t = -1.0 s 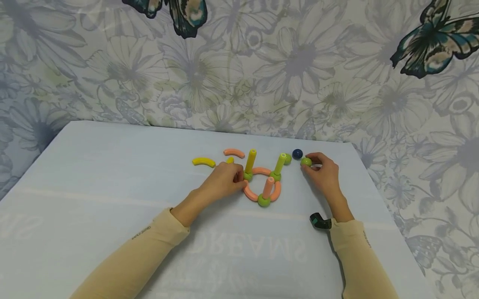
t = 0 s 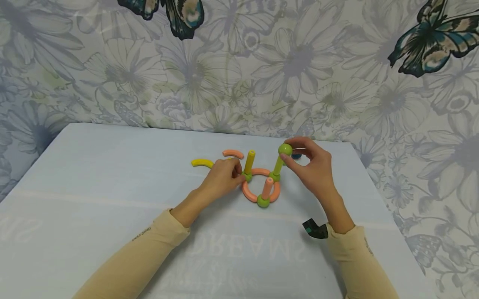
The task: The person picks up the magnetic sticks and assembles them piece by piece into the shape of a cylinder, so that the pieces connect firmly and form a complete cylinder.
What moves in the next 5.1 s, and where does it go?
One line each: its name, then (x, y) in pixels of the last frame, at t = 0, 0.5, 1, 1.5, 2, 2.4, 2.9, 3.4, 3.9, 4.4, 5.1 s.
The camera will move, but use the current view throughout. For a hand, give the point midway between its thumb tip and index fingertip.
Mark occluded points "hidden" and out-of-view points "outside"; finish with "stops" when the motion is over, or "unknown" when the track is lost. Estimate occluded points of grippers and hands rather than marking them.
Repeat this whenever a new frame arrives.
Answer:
pink magnetic ring frame with upright sticks: (262, 182) (262, 182) (263, 183) (264, 185) (264, 187) (265, 188) (266, 186) (267, 182) (268, 181) (268, 180) (272, 180)
green magnetic ball: (285, 150) (285, 152) (283, 153) (282, 153) (282, 155) (281, 155) (279, 152) (276, 147) stops
dark blue magnetic ball: (296, 155) (296, 155) (296, 155) (296, 155) (299, 159) (299, 161) (304, 158) (296, 164) (293, 168) (292, 167) (300, 159)
left hand: (236, 176) (242, 173) (242, 177) (243, 182) (244, 187) (244, 190) (246, 192) (249, 190) (248, 190) (249, 190) (255, 200)
right hand: (278, 150) (277, 152) (276, 158) (292, 153) (291, 159) (294, 158) (299, 156) (290, 165) (285, 175) (276, 195) (282, 184)

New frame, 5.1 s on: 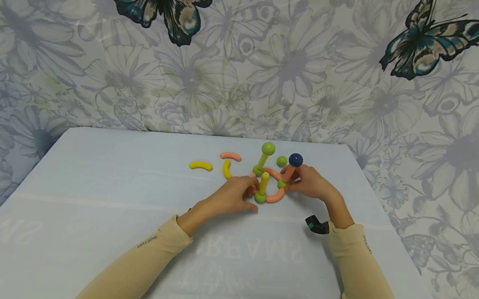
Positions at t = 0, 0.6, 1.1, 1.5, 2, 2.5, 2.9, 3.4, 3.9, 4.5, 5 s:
pink magnetic ring frame with upright sticks: (269, 181) (267, 180) (266, 180) (264, 180) (260, 182) (258, 185) (255, 189) (254, 191) (250, 195) (246, 200) (246, 200)
green magnetic ball: (269, 149) (264, 152) (262, 153) (259, 155) (255, 157) (252, 163) (250, 168) (249, 171) (244, 177) (239, 182) (240, 182)
dark blue magnetic ball: (296, 160) (292, 153) (290, 151) (286, 150) (281, 151) (276, 154) (273, 156) (271, 157) (266, 161) (262, 164) (263, 163)
yellow curved magnetic stick: (226, 169) (226, 169) (226, 169) (226, 172) (226, 175) (224, 170) (228, 174) (227, 173) (236, 160) (241, 162) (242, 163)
left hand: (252, 201) (258, 207) (254, 202) (232, 176) (223, 175) (221, 170) (218, 179) (220, 174) (232, 161) (238, 164) (237, 162)
right hand: (278, 185) (275, 178) (272, 174) (269, 174) (264, 175) (259, 177) (257, 182) (255, 183) (251, 187) (247, 189) (247, 189)

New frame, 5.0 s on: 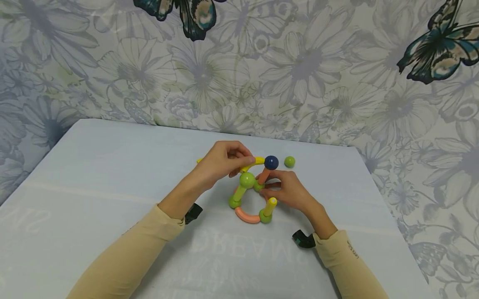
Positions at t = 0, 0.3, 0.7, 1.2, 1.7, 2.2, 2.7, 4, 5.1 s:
pink magnetic ring frame with upright sticks: (253, 199) (253, 199) (252, 198) (252, 197) (252, 197) (253, 197) (252, 198) (256, 182) (257, 181)
green magnetic ball: (248, 180) (247, 181) (244, 180) (234, 174) (234, 174) (234, 174) (233, 173) (229, 159) (230, 159)
dark blue magnetic ball: (272, 163) (273, 161) (269, 160) (263, 157) (262, 156) (262, 156) (263, 156) (217, 148) (218, 147)
yellow curved magnetic stick: (252, 162) (255, 162) (253, 160) (245, 157) (244, 156) (244, 156) (244, 156) (214, 158) (215, 157)
left hand: (247, 160) (248, 162) (248, 161) (241, 157) (237, 152) (238, 182) (233, 190) (235, 185) (236, 184)
right hand: (254, 188) (255, 188) (253, 187) (253, 186) (259, 180) (281, 160) (278, 167) (275, 158) (278, 167)

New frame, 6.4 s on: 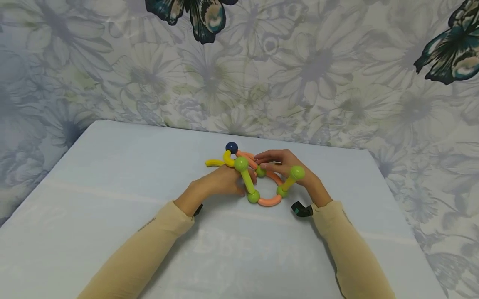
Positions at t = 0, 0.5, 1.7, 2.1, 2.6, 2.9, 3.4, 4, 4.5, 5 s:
pink magnetic ring frame with upright sticks: (267, 185) (268, 187) (268, 182) (271, 182) (274, 181) (279, 178) stops
green magnetic ball: (241, 164) (242, 166) (245, 162) (254, 156) (261, 153) (269, 148) (270, 145) stops
dark blue magnetic ball: (232, 148) (233, 149) (266, 143) (279, 143) (292, 147) (302, 150) stops
green magnetic ball: (297, 173) (299, 175) (291, 179) (289, 180) (286, 178) (283, 176) (281, 173) stops
yellow curved magnetic stick: (228, 159) (228, 160) (249, 147) (261, 144) (274, 143) (287, 143) stops
yellow curved magnetic stick: (215, 163) (215, 163) (215, 163) (215, 163) (215, 163) (215, 163) (215, 163) (215, 163) (222, 165) (232, 158)
left hand: (244, 189) (248, 193) (250, 178) (249, 180) (251, 176) (257, 170) (262, 167) (261, 167) (219, 160) (231, 157)
right hand: (253, 162) (246, 166) (261, 163) (266, 164) (273, 167) (281, 172) stops

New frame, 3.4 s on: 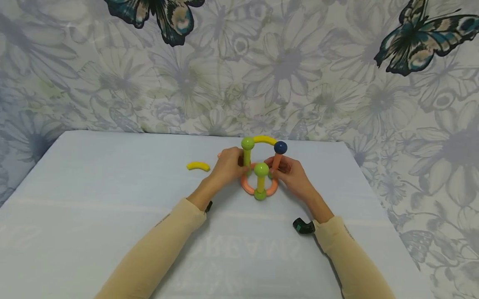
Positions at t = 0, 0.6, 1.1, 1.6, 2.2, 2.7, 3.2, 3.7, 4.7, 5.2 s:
green magnetic ball: (248, 144) (248, 142) (249, 143) (249, 143) (249, 143) (249, 143) (249, 143) (249, 143) (253, 137) (259, 129)
green magnetic ball: (261, 170) (261, 170) (261, 170) (261, 170) (261, 170) (261, 170) (261, 170) (261, 170) (254, 163) (243, 149)
yellow curved magnetic stick: (264, 140) (265, 139) (266, 139) (266, 139) (266, 139) (266, 139) (266, 139) (266, 139) (270, 136) (274, 134)
yellow curved magnetic stick: (198, 165) (198, 165) (204, 167) (212, 160) (235, 157) (243, 160) (245, 158) (244, 158) (243, 149) (243, 135)
left hand: (242, 166) (242, 166) (200, 162) (211, 158) (233, 150) (240, 149) (241, 145) (243, 182) (253, 187) (241, 175)

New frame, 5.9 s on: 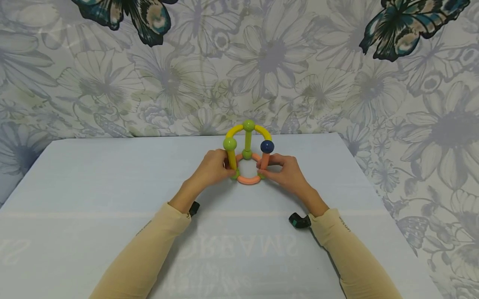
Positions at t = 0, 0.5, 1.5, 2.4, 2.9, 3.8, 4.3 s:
green magnetic ball: (249, 125) (249, 125) (251, 126) (255, 126) (262, 126) stops
green magnetic ball: (230, 145) (231, 145) (231, 144) (233, 142) (236, 137) stops
yellow curved magnetic stick: (264, 131) (264, 131) (265, 132) (269, 134) (273, 136) stops
yellow curved magnetic stick: (234, 130) (234, 130) (236, 130) (240, 129) (246, 126) stops
left hand: (228, 170) (229, 173) (230, 173) (230, 171) (229, 167) (218, 155) (213, 161)
right hand: (253, 169) (261, 158) (260, 163) (259, 165) (259, 168) (253, 153) (250, 154)

